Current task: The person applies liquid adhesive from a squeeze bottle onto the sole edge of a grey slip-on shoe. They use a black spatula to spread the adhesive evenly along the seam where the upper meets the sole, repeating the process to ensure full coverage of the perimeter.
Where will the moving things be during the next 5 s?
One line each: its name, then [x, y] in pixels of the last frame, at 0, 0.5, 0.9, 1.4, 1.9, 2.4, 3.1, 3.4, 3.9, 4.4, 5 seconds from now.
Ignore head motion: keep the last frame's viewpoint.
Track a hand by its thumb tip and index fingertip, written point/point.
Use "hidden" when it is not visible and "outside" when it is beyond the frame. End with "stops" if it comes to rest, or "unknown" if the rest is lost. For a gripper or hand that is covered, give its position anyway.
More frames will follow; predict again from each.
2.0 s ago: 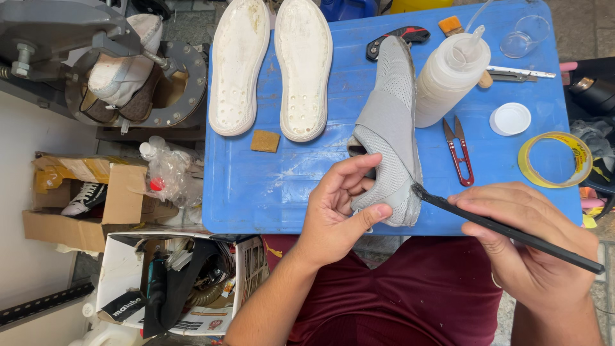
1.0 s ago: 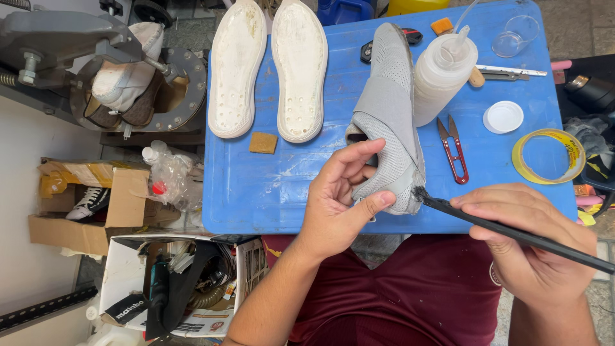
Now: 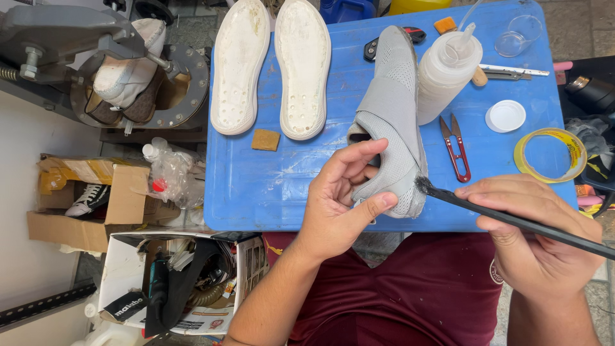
grey slip-on shoe upper: [392, 121] [385, 123] [385, 126] [385, 126] [392, 132] [413, 152] [425, 199] [433, 277] [410, 283] [403, 273] [399, 269]
long black spreading brush: [517, 221] [518, 239] [518, 250] [516, 257] [531, 269] [559, 261] [607, 280] [607, 276] [523, 260] [508, 269] [509, 285]
left hand: [396, 199]/[383, 144] [393, 196]/[377, 140] [393, 196]/[376, 141] [393, 194]/[376, 139] [398, 200]/[381, 136] [413, 220]/[403, 152] [428, 247]/[422, 207] [428, 312]/[421, 250] [403, 298]/[396, 251] [394, 278]/[387, 237] [393, 268]/[385, 230]
right hand: [474, 210]/[480, 197] [470, 224]/[478, 203] [468, 237]/[478, 219] [466, 245]/[477, 224] [480, 251]/[498, 229] [527, 249]/[532, 235] [569, 277]/[558, 253] [586, 281]/[566, 260] [500, 265]/[488, 252] [483, 271]/[474, 258] [475, 282]/[474, 264]

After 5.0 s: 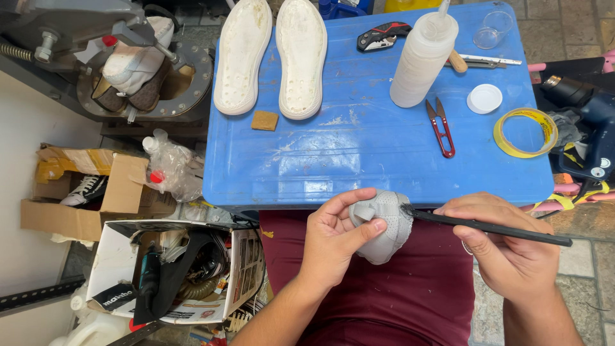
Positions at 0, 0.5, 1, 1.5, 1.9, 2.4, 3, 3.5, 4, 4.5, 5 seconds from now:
grey slip-on shoe upper: [386, 226] [382, 227] [377, 227] [376, 225] [373, 225] [374, 228] [372, 229] [373, 229] [372, 228] [371, 226] [369, 222]
long black spreading brush: [486, 227] [474, 231] [471, 230] [471, 234] [469, 235] [467, 241] [458, 248] [455, 252] [452, 257] [450, 259] [448, 262]
left hand: [380, 224]/[374, 192] [377, 221]/[369, 190] [372, 215]/[366, 184] [372, 208]/[366, 178] [370, 204]/[366, 174] [371, 201]/[367, 172] [369, 196]/[366, 170] [369, 195]/[366, 168] [369, 193]/[365, 167] [366, 191]/[363, 165] [363, 186]/[359, 160]
right hand: [456, 228]/[454, 211] [443, 230]/[445, 213] [440, 230]/[442, 213] [439, 232]/[440, 213] [437, 232]/[438, 213] [435, 236]/[440, 219] [428, 242]/[433, 222] [423, 245]/[429, 227] [422, 248]/[427, 229] [420, 251]/[424, 233] [419, 258]/[421, 237]

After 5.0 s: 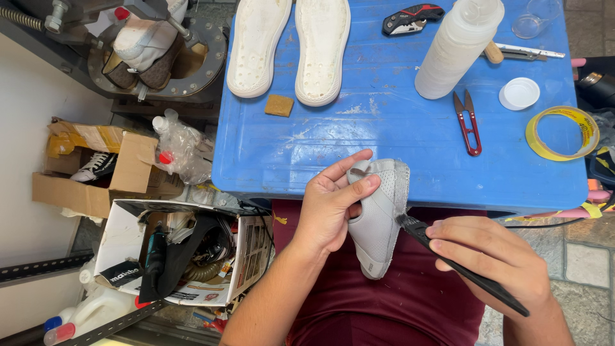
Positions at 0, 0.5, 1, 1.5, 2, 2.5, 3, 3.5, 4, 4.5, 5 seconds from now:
grey slip-on shoe upper: [379, 218] [381, 220] [381, 219] [376, 213] [369, 206] [342, 209] [336, 208] [354, 214] [370, 222] stops
long black spreading brush: [463, 266] [462, 262] [465, 263] [492, 252] [526, 210] [485, 157] [429, 90] [466, 157] [565, 201] [568, 203] [571, 211]
white adhesive squeeze bottle: [458, 47] [458, 47] [458, 47] [458, 47] [458, 47] [458, 47] [456, 32] [491, 93] [500, 157] [498, 160] [499, 171]
left hand: [376, 181]/[372, 153] [377, 180]/[373, 151] [376, 179]/[374, 152] [365, 175]/[346, 152] [380, 248]/[364, 188] [337, 233]/[334, 213] [328, 180]/[326, 138] [344, 180]/[341, 135] [366, 185]/[365, 140] [365, 185]/[365, 141] [362, 179]/[361, 136]
right hand: [431, 260]/[436, 238] [429, 249]/[436, 231] [431, 252]/[439, 234] [457, 248]/[463, 231] [517, 214]/[509, 209] [510, 134]/[490, 141] [500, 65]/[409, 69] [548, 109]/[494, 100] [519, 186]/[528, 137] [513, 183]/[534, 138] [515, 196]/[533, 148]

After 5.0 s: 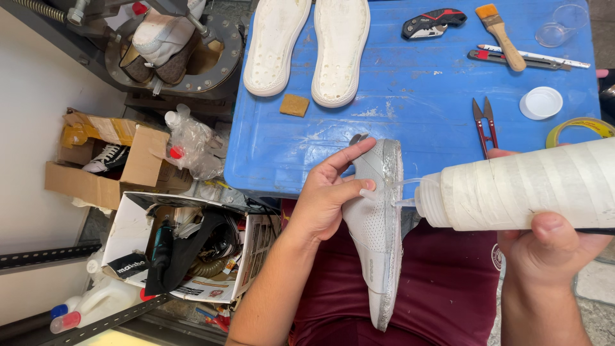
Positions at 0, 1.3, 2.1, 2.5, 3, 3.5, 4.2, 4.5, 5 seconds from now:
grey slip-on shoe upper: [379, 229] [376, 223] [373, 223] [369, 222] [366, 220] [367, 221] [375, 224] stops
long black spreading brush: [594, 232] hidden hidden [468, 195] [433, 106] [467, 150] [462, 198] [457, 202] [459, 209]
white adhesive squeeze bottle: [524, 189] [515, 227] [521, 229] [483, 147] [466, 48] stops
left hand: [375, 187]/[375, 143] [368, 177]/[368, 137] [362, 173]/[362, 134] [359, 177]/[358, 136] [360, 177]/[359, 137] [362, 181]/[362, 140] [377, 187]/[376, 142] stops
right hand: [534, 213]/[555, 164] [537, 252]/[546, 179] [539, 256]/[538, 187] [543, 144]/[499, 134] [496, 63]/[447, 51] [544, 121]/[463, 129] [438, 192]/[447, 180] [431, 196]/[439, 185] [432, 202]/[440, 190]

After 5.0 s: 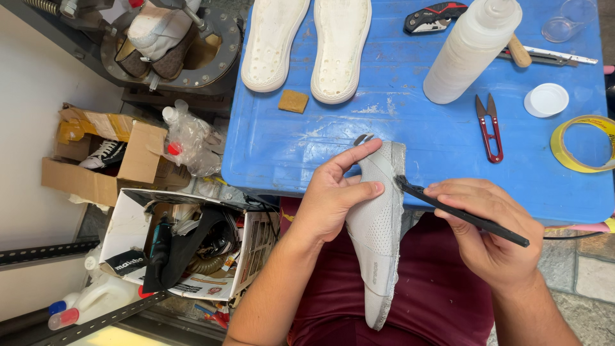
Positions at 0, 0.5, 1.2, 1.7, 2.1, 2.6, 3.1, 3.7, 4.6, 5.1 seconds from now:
grey slip-on shoe upper: [379, 231] [377, 228] [377, 227] [377, 225] [376, 224] [376, 222] [376, 222] [375, 217] [376, 205] [376, 202]
long black spreading brush: [462, 213] [467, 217] [475, 208] [474, 214] [473, 216] stops
left hand: [381, 187]/[380, 143] [378, 185]/[377, 140] [378, 181]/[377, 139] [378, 177]/[375, 136] [376, 176]/[375, 135] [377, 174]/[375, 133] [377, 174]/[375, 133] [376, 170]/[374, 128] [379, 159]/[376, 116] [378, 155]/[375, 112]
right hand: [434, 206]/[443, 194] [441, 213]/[446, 200] [451, 208]/[457, 195] [450, 216]/[455, 203] [450, 220]/[455, 207] [450, 228]/[453, 215] [456, 230]/[455, 219] [458, 231]/[457, 220] [461, 225]/[462, 214] [464, 229]/[461, 217]

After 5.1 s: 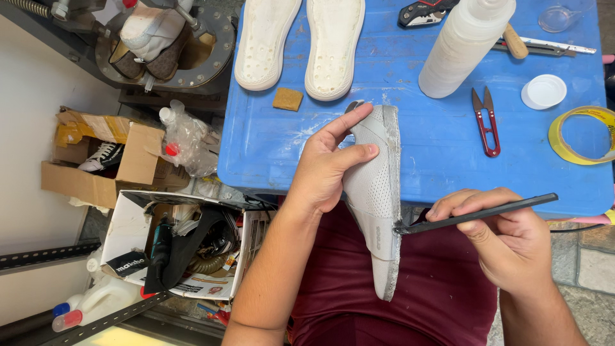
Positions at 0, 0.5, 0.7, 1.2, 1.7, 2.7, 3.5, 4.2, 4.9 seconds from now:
grey slip-on shoe upper: [376, 198] [376, 192] [377, 189] [385, 178] [389, 180] [390, 174] [394, 162] [398, 159] [399, 155]
long black spreading brush: [476, 214] [478, 220] [480, 219] [498, 222] [519, 203] [504, 221] [514, 234] [525, 241] [519, 252]
left hand: [377, 151]/[373, 108] [376, 144]/[371, 102] [377, 139]/[375, 98] [388, 120]/[384, 84] [396, 125]/[391, 82] [398, 117]/[394, 75] [401, 100]/[394, 63] [405, 91]/[397, 61] [405, 88]/[396, 59]
right hand: [464, 224]/[462, 212] [465, 229]/[463, 217] [467, 229]/[467, 219] [485, 230]/[484, 222] [495, 205]/[498, 200] [485, 225]/[486, 218] [488, 235]/[490, 226] [495, 232]/[502, 221] [487, 238]/[500, 226]

